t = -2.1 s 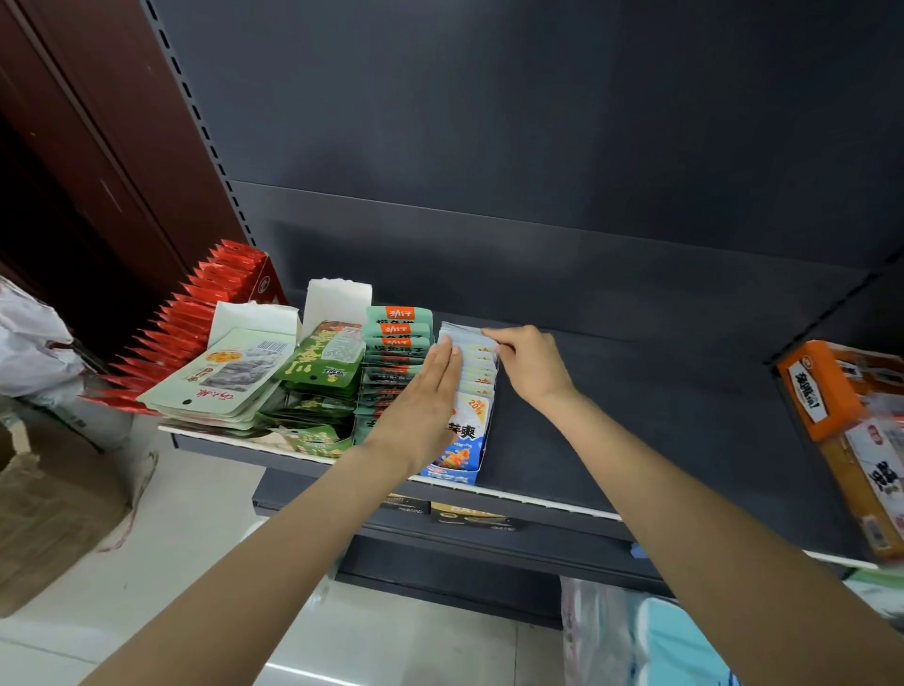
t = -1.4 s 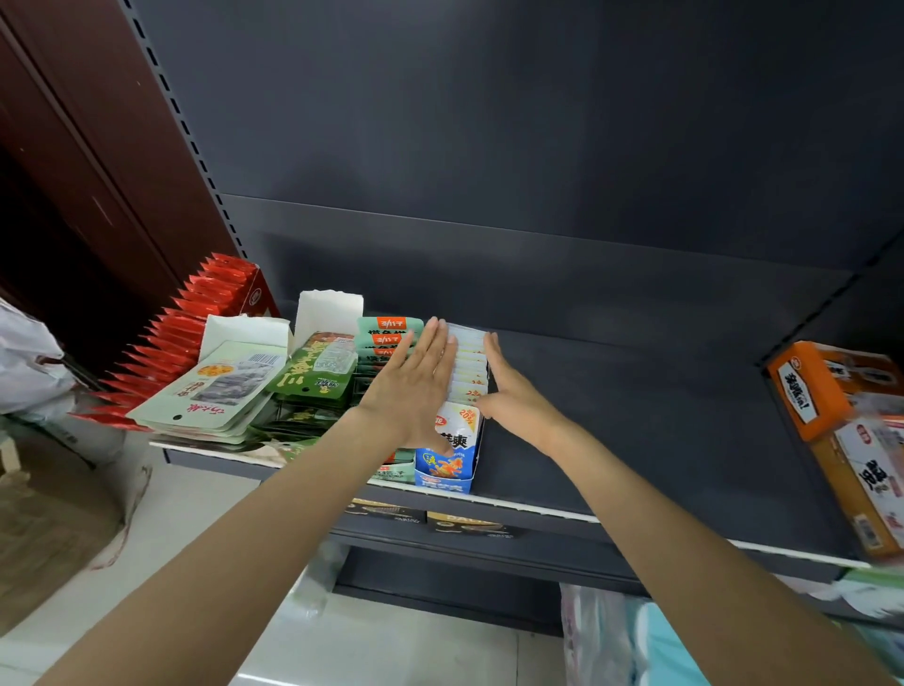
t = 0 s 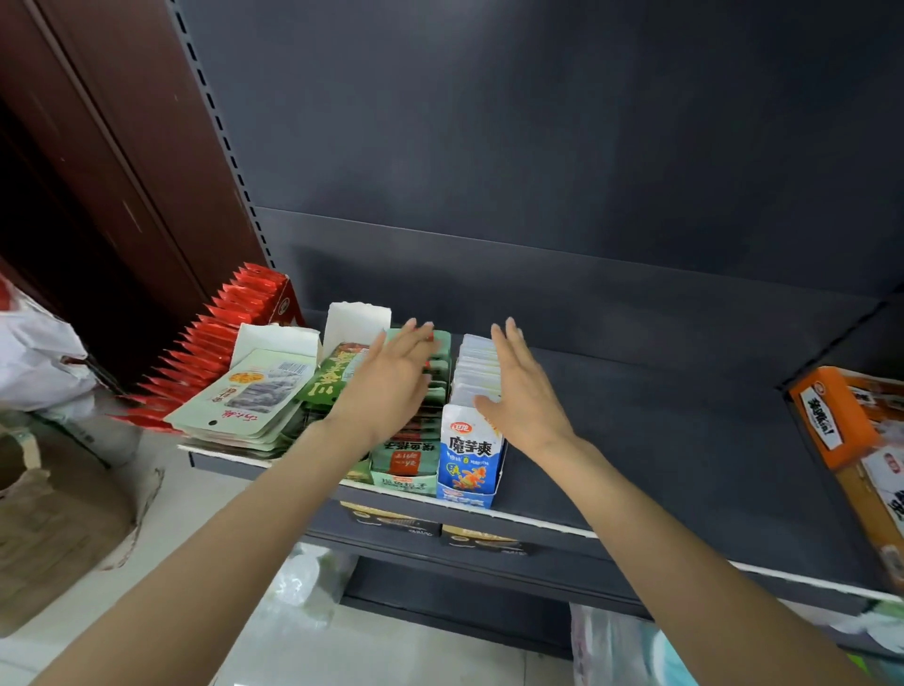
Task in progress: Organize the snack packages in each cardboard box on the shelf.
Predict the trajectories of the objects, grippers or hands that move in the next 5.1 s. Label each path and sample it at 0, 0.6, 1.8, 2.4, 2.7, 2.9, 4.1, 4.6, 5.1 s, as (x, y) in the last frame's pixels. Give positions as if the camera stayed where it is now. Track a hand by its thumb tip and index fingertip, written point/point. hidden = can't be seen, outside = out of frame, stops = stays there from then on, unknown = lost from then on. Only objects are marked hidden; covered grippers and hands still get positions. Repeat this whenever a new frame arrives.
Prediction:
mint and orange snack packets: (417, 419) (329, 409) (366, 411) (372, 418) (374, 417) (373, 419) (363, 398) (366, 397) (355, 408)
left hand: (427, 367)/(442, 329) (397, 410)/(401, 379) (413, 439)/(416, 409) (389, 445)/(389, 453) (386, 428)/(394, 435) (383, 419)/(394, 421) (370, 414)/(401, 413) (379, 416)/(402, 408) (403, 414)/(409, 385)
right hand: (475, 391)/(497, 319) (424, 387)/(422, 344) (424, 398)/(419, 385) (419, 398)/(417, 380) (422, 396)/(425, 392) (427, 386)/(433, 390) (425, 365)/(430, 379) (423, 361)/(412, 361) (417, 393)/(419, 359)

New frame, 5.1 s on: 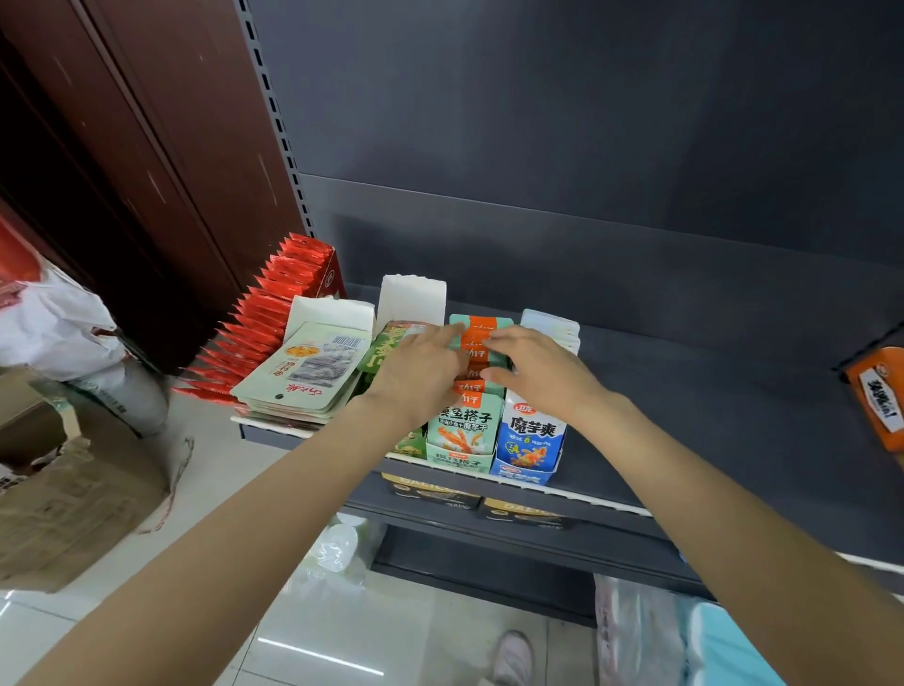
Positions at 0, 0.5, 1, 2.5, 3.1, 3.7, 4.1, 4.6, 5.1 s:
left hand: (465, 390)/(468, 361) (441, 413)/(446, 409) (440, 418)/(460, 406) (433, 387)/(453, 374) (461, 408)/(463, 355) (464, 393)/(464, 318) (462, 387)/(465, 301) (465, 401)/(470, 310) (470, 363)/(462, 310)
right hand: (480, 369)/(478, 334) (503, 373)/(485, 379) (500, 380)/(487, 384) (482, 386)/(481, 366) (488, 378)/(471, 365) (487, 395)/(496, 337) (472, 388)/(486, 293) (470, 379)/(488, 302) (504, 364)/(489, 320)

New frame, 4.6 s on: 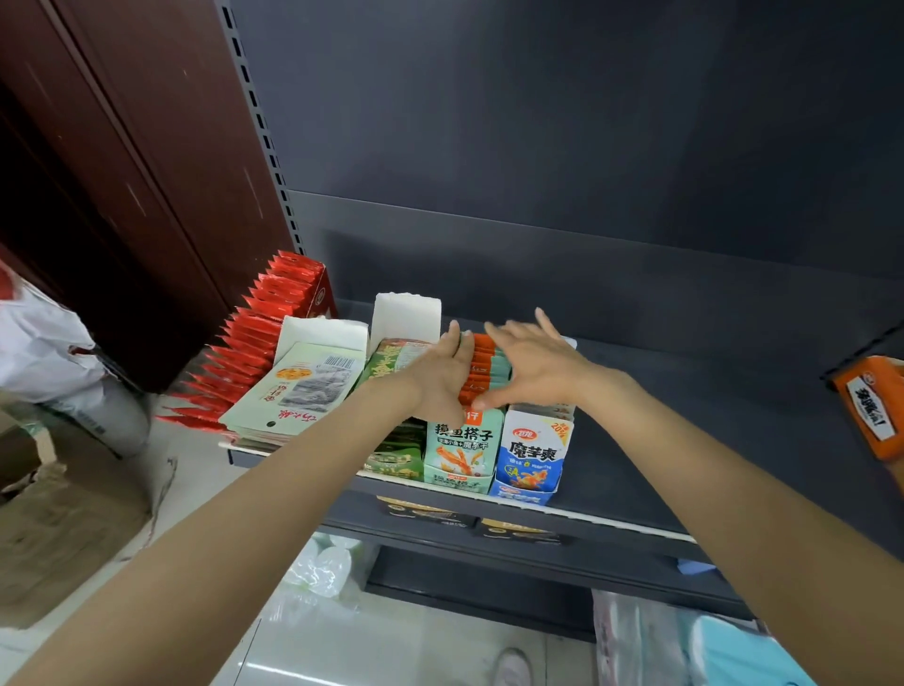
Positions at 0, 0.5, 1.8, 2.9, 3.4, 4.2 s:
dark green snack packets: (391, 368) (391, 368) (391, 368) (396, 397) (400, 399) (407, 378)
left hand: (463, 422)/(466, 328) (468, 383)/(458, 328) (495, 364)/(499, 325) (391, 371)/(396, 355) (365, 379)/(373, 359) (359, 346)/(386, 340)
right hand: (469, 401)/(485, 320) (503, 384)/(486, 338) (533, 362)/(521, 327) (420, 379)/(413, 339) (416, 353)/(418, 370) (394, 378)/(403, 340)

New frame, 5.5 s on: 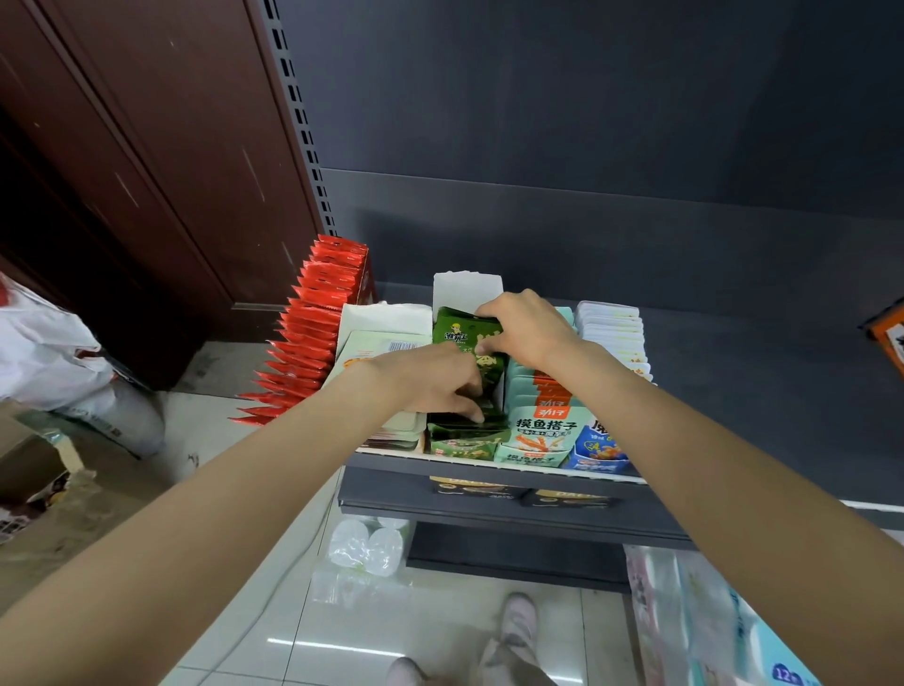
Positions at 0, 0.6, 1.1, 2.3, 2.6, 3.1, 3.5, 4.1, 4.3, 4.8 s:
left hand: (482, 415)/(472, 398) (436, 347)/(467, 335) (473, 353)/(470, 317) (463, 350)/(470, 324) (465, 362)/(439, 275) (468, 402)/(473, 278) (478, 388)/(466, 274) (469, 405)/(458, 289) (466, 394)/(460, 280) (475, 353)/(438, 252)
right hand: (474, 343)/(470, 313) (477, 336)/(477, 334) (477, 377)/(470, 331) (499, 319)/(483, 255) (517, 315)/(498, 239) (523, 301)/(479, 241) (518, 298)/(486, 242) (479, 348)/(474, 293) (477, 350)/(474, 284) (501, 277)/(511, 235)

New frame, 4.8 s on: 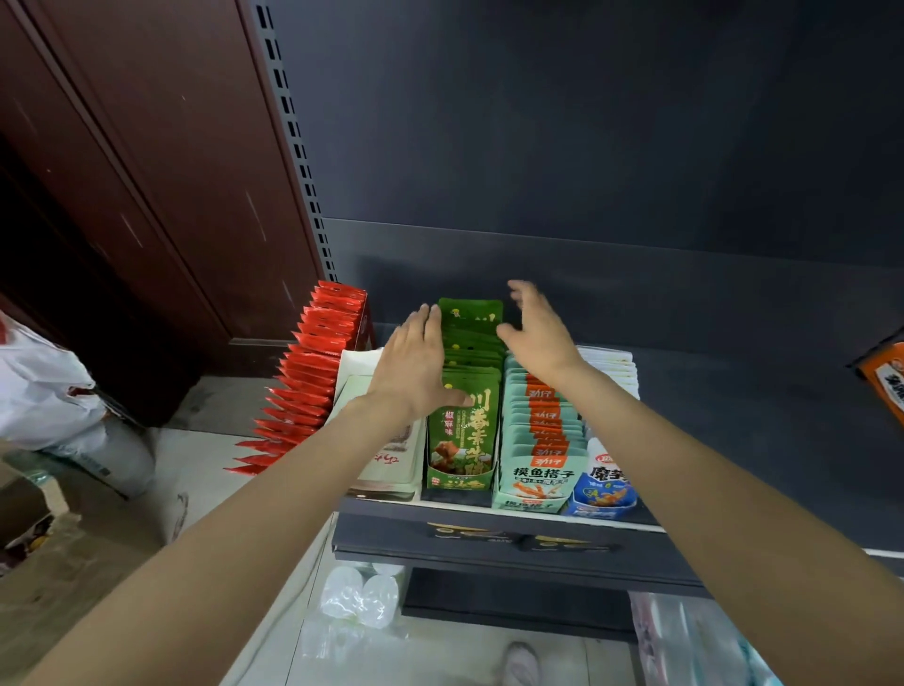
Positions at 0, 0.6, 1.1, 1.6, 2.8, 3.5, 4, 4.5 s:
dark green snack packets: (469, 393) (473, 403) (474, 406) (471, 409) (463, 411) (466, 408) (442, 444) (442, 444)
cream and red snack packets: (387, 455) (387, 455) (387, 455) (387, 455) (387, 455) (387, 455) (387, 455) (377, 437)
left hand: (473, 398)/(435, 300) (489, 410)/(478, 315) (494, 422)/(467, 316) (472, 385)/(442, 313) (406, 372)/(430, 329) (464, 362)/(460, 310) (425, 359)/(434, 333) (354, 489)/(367, 421)
right hand: (497, 324)/(506, 282) (488, 330)/(476, 317) (520, 362)/(490, 308) (524, 345)/(487, 322) (498, 372)/(515, 314) (474, 379)/(490, 308) (463, 375)/(467, 316) (360, 488)/(372, 410)

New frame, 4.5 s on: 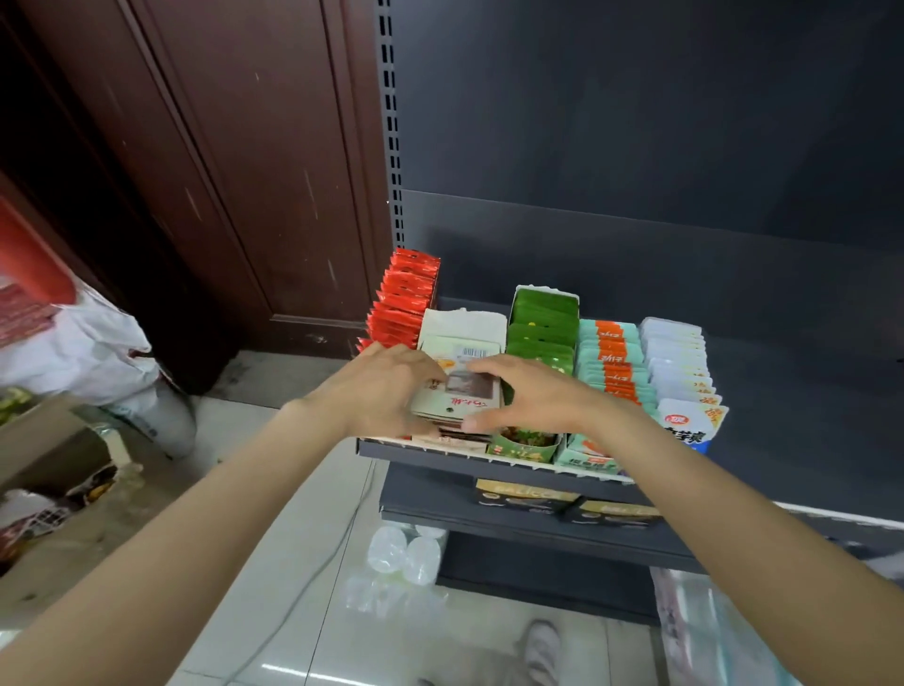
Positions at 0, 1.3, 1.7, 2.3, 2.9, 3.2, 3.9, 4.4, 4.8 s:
cream and red snack packets: (458, 389) (460, 384) (461, 382) (462, 356) (455, 371) (456, 371) (458, 367) (458, 365) (466, 361)
left hand: (446, 428)/(452, 371) (443, 422)/(453, 393) (441, 414)/(454, 403) (423, 354)/(452, 338) (453, 420)/(453, 408) (449, 425)/(458, 407) (465, 416)/(452, 402) (435, 393)/(454, 391) (434, 370)/(465, 348)
right hand: (458, 423)/(459, 361) (476, 365)/(485, 382) (477, 364)/(481, 362) (475, 329)/(475, 327) (473, 369)/(469, 334) (474, 365)/(474, 334) (477, 365)/(476, 338) (475, 368)/(479, 347) (479, 365)/(475, 363)

